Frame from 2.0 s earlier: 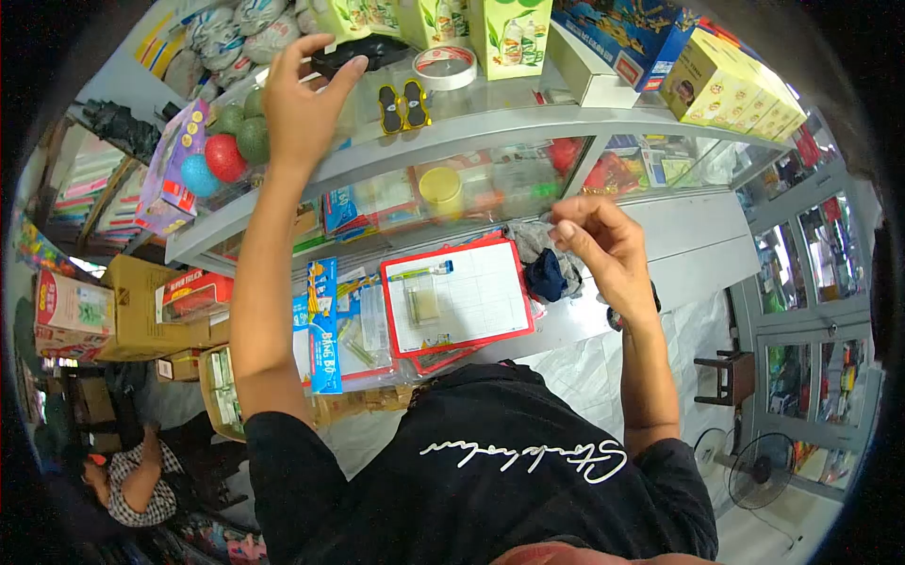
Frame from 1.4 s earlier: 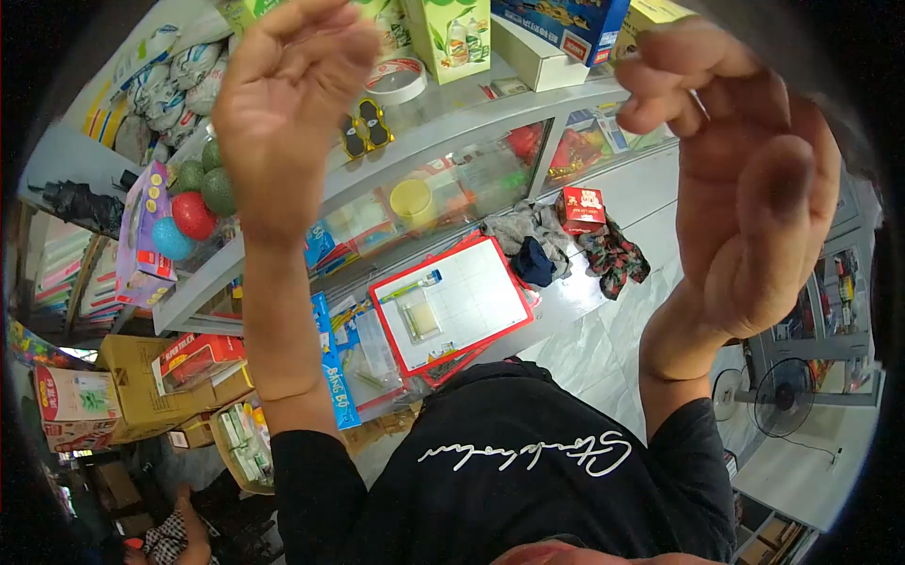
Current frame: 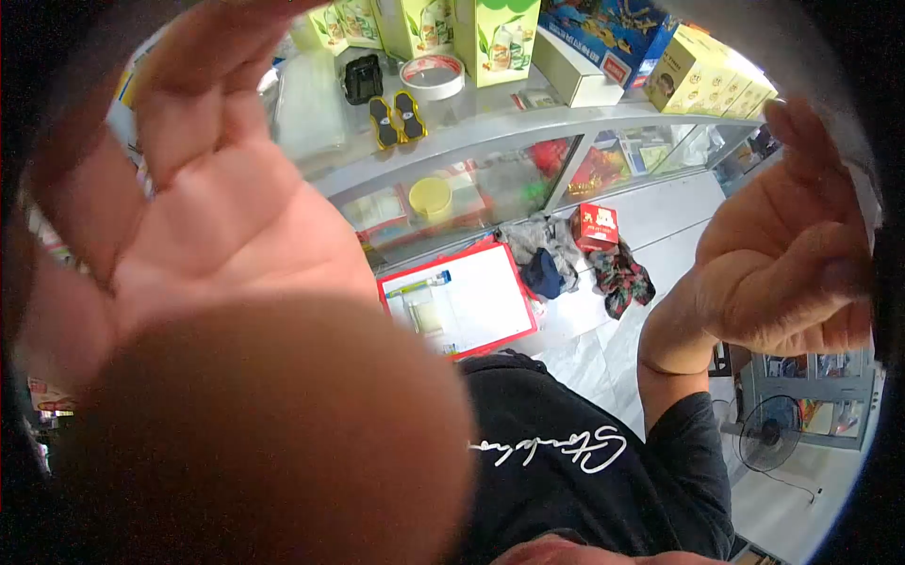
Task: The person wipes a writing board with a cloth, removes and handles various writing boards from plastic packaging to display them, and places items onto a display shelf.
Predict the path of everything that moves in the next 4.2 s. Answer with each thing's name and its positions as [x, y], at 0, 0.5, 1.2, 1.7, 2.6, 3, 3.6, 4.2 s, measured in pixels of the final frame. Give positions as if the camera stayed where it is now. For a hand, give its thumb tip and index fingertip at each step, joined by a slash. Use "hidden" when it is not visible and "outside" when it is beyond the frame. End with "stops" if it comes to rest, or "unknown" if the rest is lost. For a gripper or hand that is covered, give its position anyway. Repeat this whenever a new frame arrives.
red-framed whiteboard with marker and eraser: [460, 302] [460, 302] [460, 302] [460, 302] [457, 311] [454, 310] [454, 313] [452, 322]
dark navy cloth: [540, 273] [540, 273] [540, 273] [540, 273] [541, 268] [460, 300] [504, 338] [418, 284]
left hand: [285, 117]/[303, 44] [228, 195]/[262, 105] [206, 372]/[224, 297] [348, 293]/[338, 285] [398, 315]/[398, 311] [406, 320]/[400, 315] [383, 316]/[394, 316] [400, 319]/[395, 308]
right hand: [841, 280]/[843, 170] [818, 244]/[825, 156] [670, 267]/[675, 202] [489, 265]/[487, 259] [528, 281]/[536, 266] [458, 320]/[456, 297] [486, 356]/[485, 337] [410, 307]/[404, 285]

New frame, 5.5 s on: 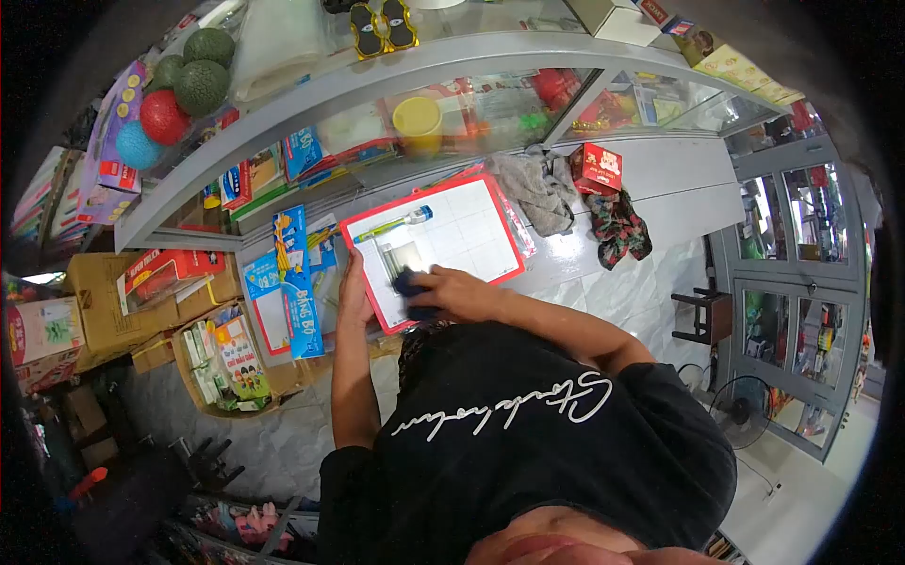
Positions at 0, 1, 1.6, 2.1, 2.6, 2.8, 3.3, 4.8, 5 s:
red-framed whiteboard with marker and eraser: [434, 249] [491, 276] [532, 264] [516, 275] [548, 303] [561, 296] [565, 258] [505, 244] [502, 246]
dark navy cloth: [413, 290] [543, 174] stops
clear plastic sleeve with blue header: [337, 275] [337, 275] [337, 275] [337, 275] [337, 275] [360, 272] stops
left hand: [353, 249]/[374, 239] [404, 277]/[416, 268] [472, 287]/[479, 277] [445, 255]/[462, 256] [463, 258]/[471, 249] [424, 272]/[391, 242] [425, 310]/[408, 271] [409, 311]/[416, 288] [407, 305]/[416, 281]
right hand: [437, 308]/[414, 295] [569, 263]/[557, 254] [610, 270]/[601, 266] [643, 271]/[640, 268] [598, 297]/[591, 292] [608, 294]/[601, 288] [616, 259]/[608, 252] [551, 237]/[542, 231] [547, 239]/[538, 233]

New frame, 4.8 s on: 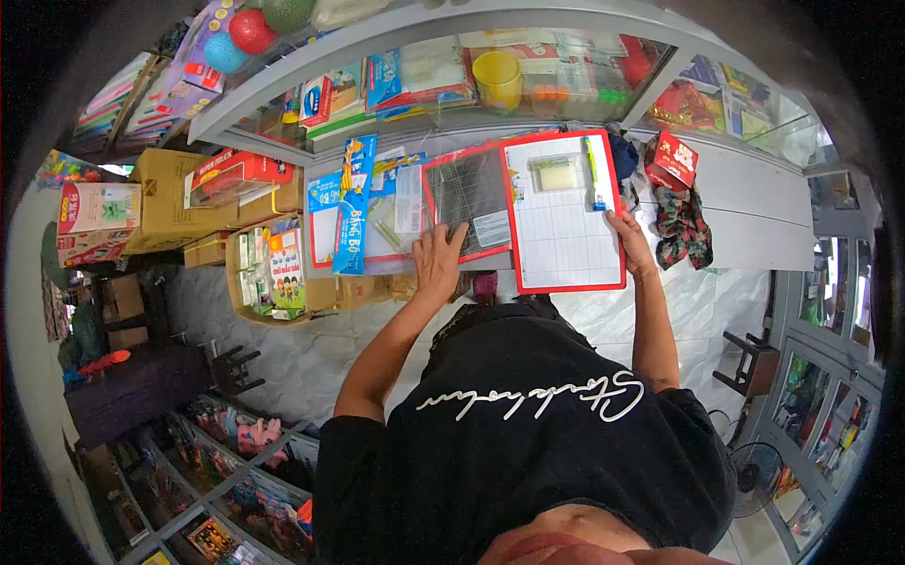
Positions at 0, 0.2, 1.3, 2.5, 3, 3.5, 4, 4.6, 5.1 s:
red-framed whiteboard with marker and eraser: [564, 212] [561, 212] [558, 217] [560, 293] [544, 288] [542, 286] [544, 290] [517, 294] [522, 291]
clear plastic sleeve with blue header: [421, 206] [422, 203] [405, 177] [470, 242] [471, 243] [472, 239] [472, 242] [455, 240] [455, 246]
left hand: [451, 249]/[464, 228] [450, 241]/[465, 220] [374, 224]/[394, 190] [488, 295]/[526, 274] [473, 295]/[489, 278] [458, 299]/[481, 271] [465, 312]/[485, 281] [486, 323]/[501, 294] [418, 290]/[430, 276]
right hand: [611, 214]/[603, 206] [606, 215]/[598, 207] [605, 213]/[597, 206] [606, 304]/[602, 292] [592, 307]/[590, 297] [586, 300]/[584, 291] [586, 310]/[584, 303] [560, 320]/[559, 308] [577, 303]/[580, 289]

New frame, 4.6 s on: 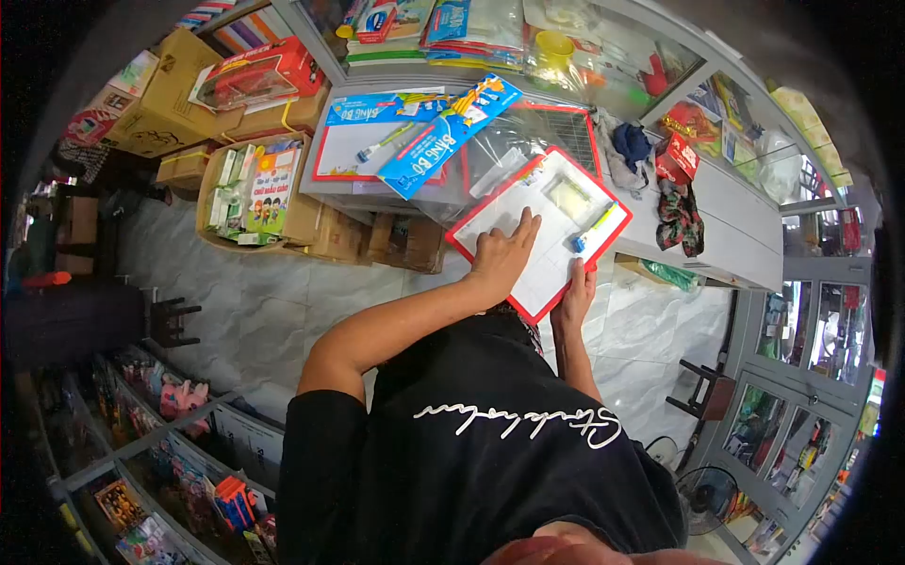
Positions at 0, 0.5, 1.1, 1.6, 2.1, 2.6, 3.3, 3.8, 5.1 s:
red-framed whiteboard with marker and eraser: [540, 230] [557, 216] [559, 194] [557, 213] [548, 220] [546, 218] [565, 230] [565, 226] [588, 229]
clear plastic sleeve with blue header: [488, 167] [500, 164] [502, 144] [491, 168] [488, 170] [489, 168] [502, 170] [501, 170] [513, 173]
left hand: [510, 249]/[533, 218] [465, 179]/[482, 168] [449, 146]/[469, 121] [454, 209]/[477, 178] [451, 222]/[472, 191] [451, 222]/[468, 192] [472, 240]/[494, 215] [472, 231]/[492, 208] [539, 191]/[549, 176]
right hand: [581, 261]/[580, 251] [610, 233]/[611, 224] [621, 210]/[621, 201] [612, 236]/[609, 227] [592, 239]/[593, 233] [593, 240]/[595, 230] [605, 261]/[603, 253] [605, 254]/[605, 247] [628, 267]/[630, 253]

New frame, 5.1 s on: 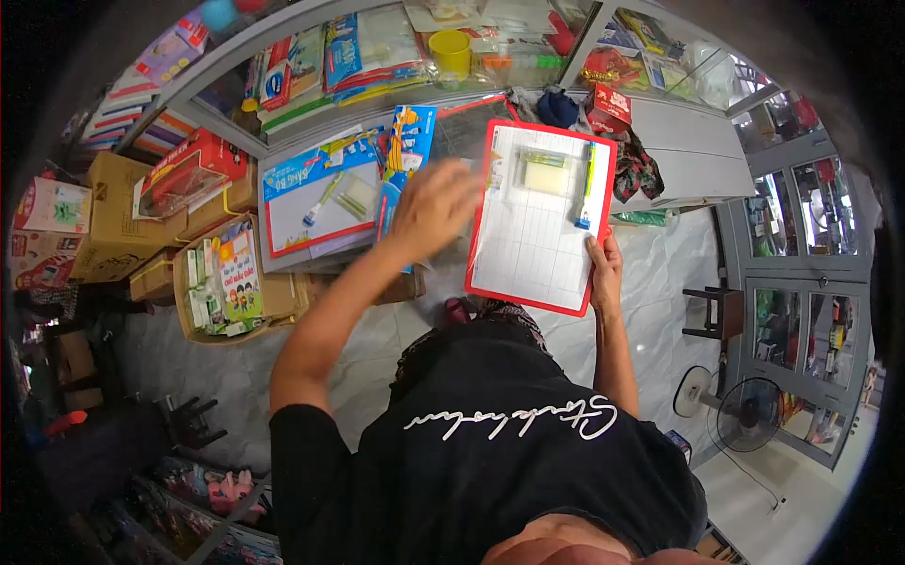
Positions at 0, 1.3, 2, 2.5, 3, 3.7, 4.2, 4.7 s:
red-framed whiteboard with marker and eraser: [542, 216] [532, 153] [522, 165] [514, 160] [516, 166] [522, 175] [522, 174] [518, 167]
clear plastic sleeve with blue header: [445, 198] [454, 146] [438, 155] [429, 161] [432, 158] [437, 162] [438, 176] [432, 179]
left hand: [477, 206]/[481, 188] [492, 74]/[489, 72] [467, 81]/[469, 76] [461, 84]/[459, 86] [473, 89]/[477, 75] [471, 96]/[472, 93] [460, 98]/[462, 92] [462, 100]/[456, 104]
right hand: [592, 239]/[590, 225] [587, 163]/[580, 153] [576, 171]/[572, 166] [569, 165]/[564, 159] [572, 167]/[566, 163] [575, 176]/[569, 174] stops

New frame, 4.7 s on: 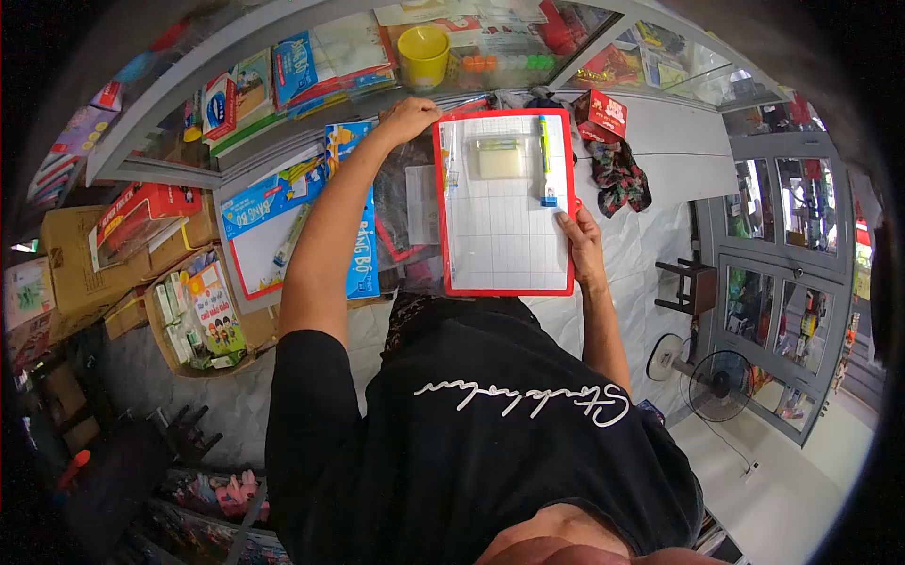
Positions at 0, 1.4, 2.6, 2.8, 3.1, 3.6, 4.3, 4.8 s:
red-framed whiteboard with marker and eraser: [505, 202] [483, 193] [481, 192] [469, 194] [440, 196] [437, 198] [427, 196] [444, 202]
clear plastic sleeve with blue header: [407, 206] [393, 195] [389, 194] [397, 194] [412, 195] [415, 198] [439, 197] [440, 193]
left hand: [439, 113]/[430, 115] [437, 188]/[440, 168] [447, 178]/[454, 152] [460, 184]/[467, 157] [476, 188]/[482, 158] [482, 187]/[484, 151] [524, 203]/[525, 163] [472, 174]/[461, 136]
right hand: [561, 214]/[557, 205] [536, 199]/[531, 187] [530, 201]/[526, 186] [520, 200]/[515, 186] [497, 205]/[491, 187] [492, 210]/[486, 191] [486, 212]/[486, 182] [490, 208]/[479, 186]

